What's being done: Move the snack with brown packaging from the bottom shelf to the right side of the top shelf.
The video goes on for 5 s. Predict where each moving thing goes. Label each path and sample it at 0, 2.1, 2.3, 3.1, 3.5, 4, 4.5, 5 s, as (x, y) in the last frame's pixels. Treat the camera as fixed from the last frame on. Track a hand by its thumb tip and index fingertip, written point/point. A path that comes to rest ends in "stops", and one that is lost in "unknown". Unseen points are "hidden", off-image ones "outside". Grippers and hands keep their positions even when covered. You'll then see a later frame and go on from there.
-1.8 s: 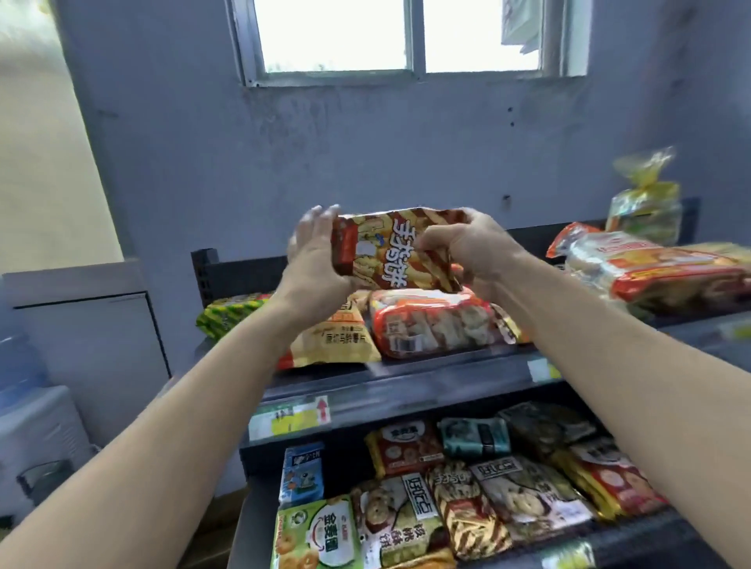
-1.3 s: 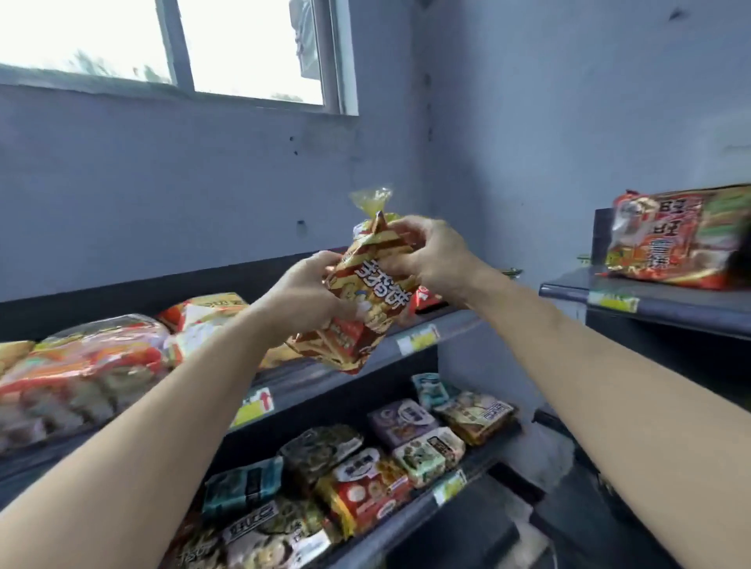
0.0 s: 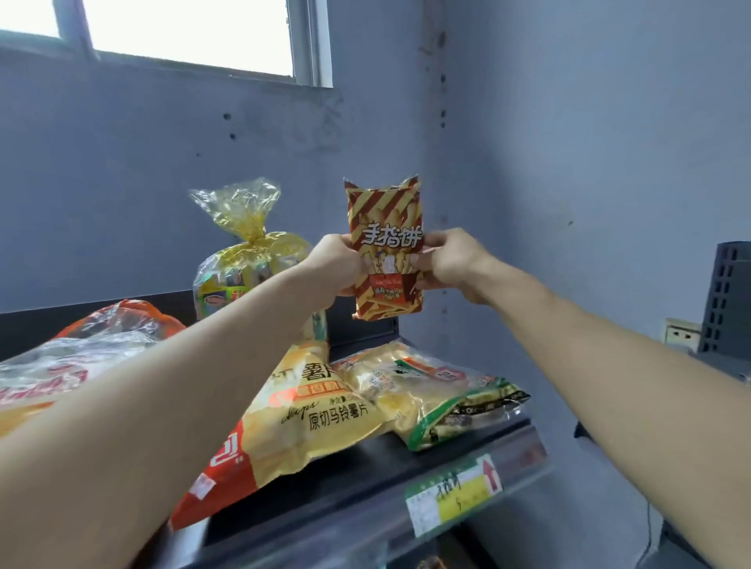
brown striped finger biscuit bag: (385, 249) hidden (348, 289) stops
right hand: (409, 255)/(400, 246) (389, 301)/(388, 294) (417, 320)/(409, 320) (304, 517)/(283, 507) outside unknown

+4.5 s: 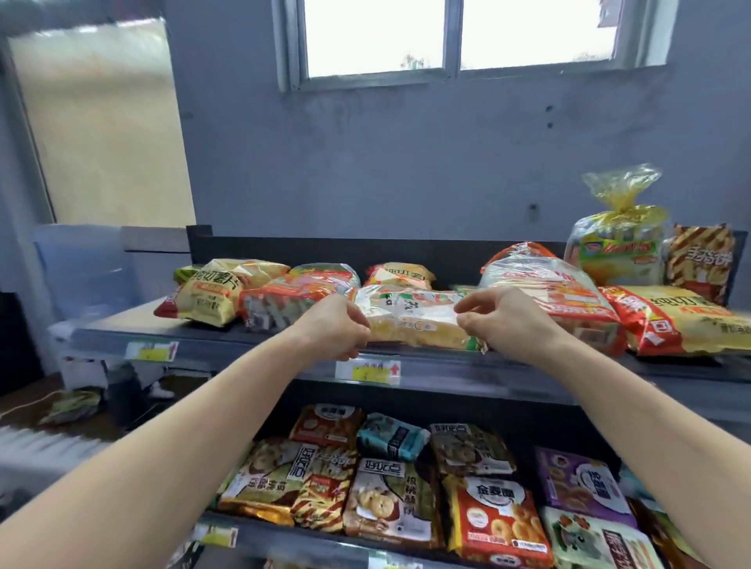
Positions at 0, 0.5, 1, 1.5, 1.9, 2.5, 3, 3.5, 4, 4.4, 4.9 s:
brown striped finger biscuit bag: (325, 486) (325, 486) (325, 486) (325, 486) (322, 486) (326, 490) (365, 506) (581, 556) outside outside outside
left hand: (369, 330)/(372, 332) (367, 290)/(377, 286) (330, 363)/(339, 365) (283, 463)/(290, 458) (301, 476)/(302, 477) (311, 477)/(304, 478) (344, 508)/(341, 499) (579, 523)/(553, 536) outside outside outside
right hand: (457, 314)/(450, 310) (485, 269)/(473, 265) (373, 379)/(367, 384) (353, 469)/(346, 471) (329, 476)/(344, 469) (333, 472)/(334, 472) (380, 505)/(381, 498) (621, 548)/(618, 542) outside outside outside

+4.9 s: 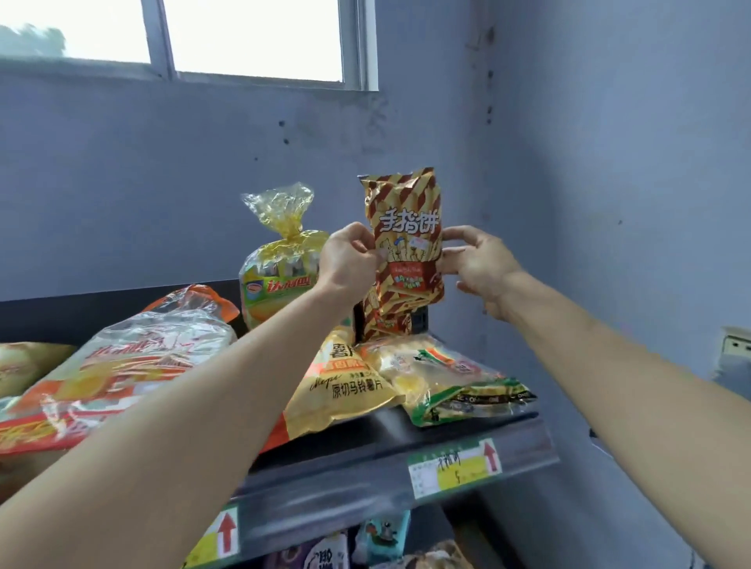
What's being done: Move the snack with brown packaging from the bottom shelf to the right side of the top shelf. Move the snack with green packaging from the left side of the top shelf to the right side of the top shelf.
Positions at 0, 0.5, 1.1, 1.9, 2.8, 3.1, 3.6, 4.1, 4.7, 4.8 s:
brown striped finger biscuit bag: (405, 241) (388, 288) (392, 298) (392, 296) stops
left hand: (385, 251)/(380, 251) (372, 290)/(371, 287) (373, 301)/(375, 294) (374, 324)/(377, 318) (182, 348)/(204, 344) (117, 375)/(159, 368) (99, 364)/(144, 371) (134, 342)/(166, 341) outside outside
right hand: (438, 265)/(432, 238) (406, 331)/(406, 324) (397, 332)/(400, 331) (406, 322)/(412, 325) (227, 310)/(231, 300) (220, 320)/(209, 319) (237, 299)/(227, 304) (211, 308)/(210, 309) outside outside

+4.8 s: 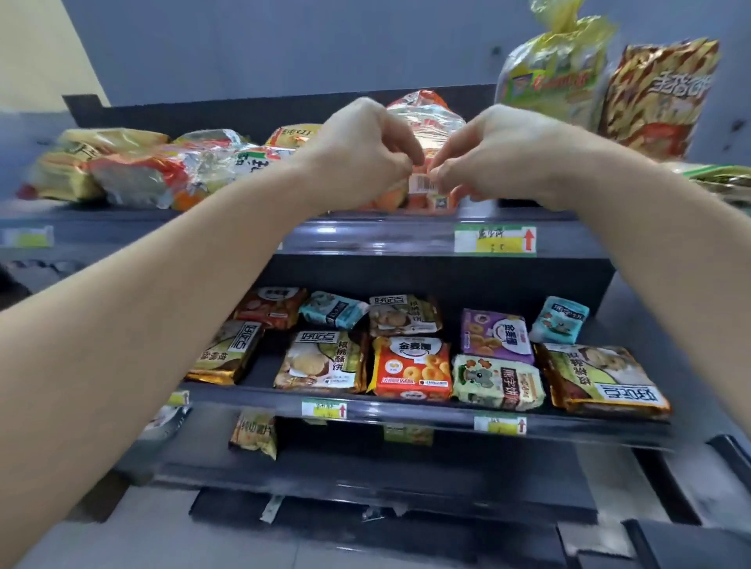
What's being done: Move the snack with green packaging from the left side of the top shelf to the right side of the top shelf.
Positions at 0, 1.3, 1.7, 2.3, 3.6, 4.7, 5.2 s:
green striped finger biscuit bag: hidden hidden hidden hidden (22, 142) (22, 142) (99, 154)
left hand: (407, 157)/(431, 164) (355, 222)/(369, 224) (615, 221)/(628, 228) (528, 245)/(540, 253) (159, 203)/(185, 207) outside (71, 145)/(79, 153)
right hand: (426, 177)/(422, 186) (415, 213)/(407, 210) (681, 215)/(661, 211) (583, 236)/(570, 232) (199, 189)/(212, 190) (9, 99)/(26, 95) (81, 133)/(108, 139)

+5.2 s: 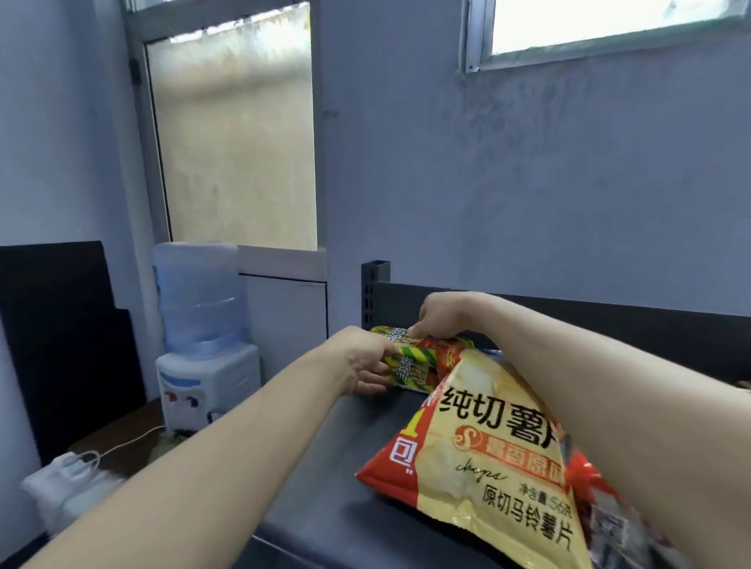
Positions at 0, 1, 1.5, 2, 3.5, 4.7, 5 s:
green striped finger biscuit bag: (413, 359) (524, 217) hidden hidden hidden hidden hidden
left hand: (395, 351)/(391, 358) (489, 233)/(489, 218) unknown
right hand: (405, 331)/(422, 334) (549, 218)/(570, 210) unknown

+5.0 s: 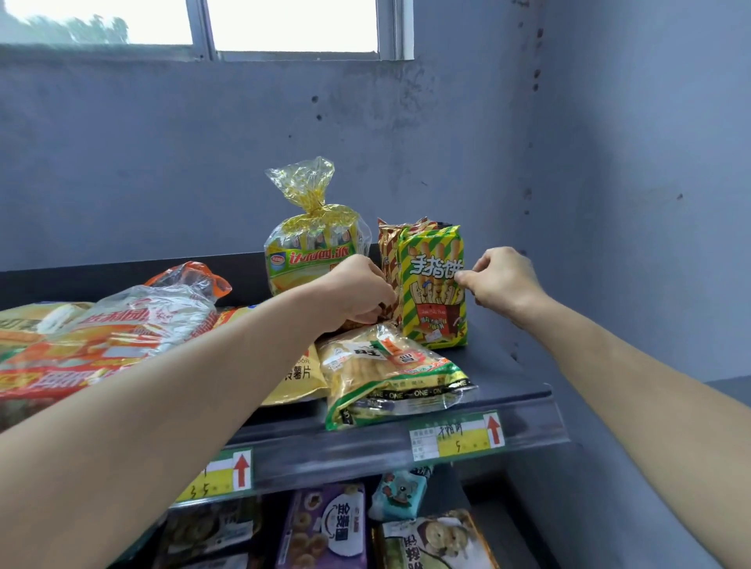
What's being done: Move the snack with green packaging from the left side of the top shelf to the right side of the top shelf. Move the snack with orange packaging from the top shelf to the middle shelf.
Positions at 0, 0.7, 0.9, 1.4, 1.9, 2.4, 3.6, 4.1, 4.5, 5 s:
orange-topped Want Want rice cracker pack: (387, 373) (394, 382) (388, 388) (384, 408) (359, 425) outside (307, 489) (311, 443) (308, 442) (303, 445)
left hand: (392, 293)/(391, 289) (344, 346)/(344, 338) (331, 364)/(331, 358) (328, 342)/(323, 366) (328, 414)/(309, 413) (372, 562)/(350, 513) (280, 512)/(280, 485) (294, 474)/(281, 435) (308, 499)/(287, 450) (303, 496)/(279, 453)
right hand: (454, 270)/(469, 286) (383, 336)/(422, 334) (375, 364)/(420, 347) (396, 349)/(405, 374) (404, 384)/(391, 369) (488, 552)/(451, 493) (325, 492)/(333, 471) (341, 445)/(337, 446) (335, 453)/(336, 457) (327, 462)/(331, 467)

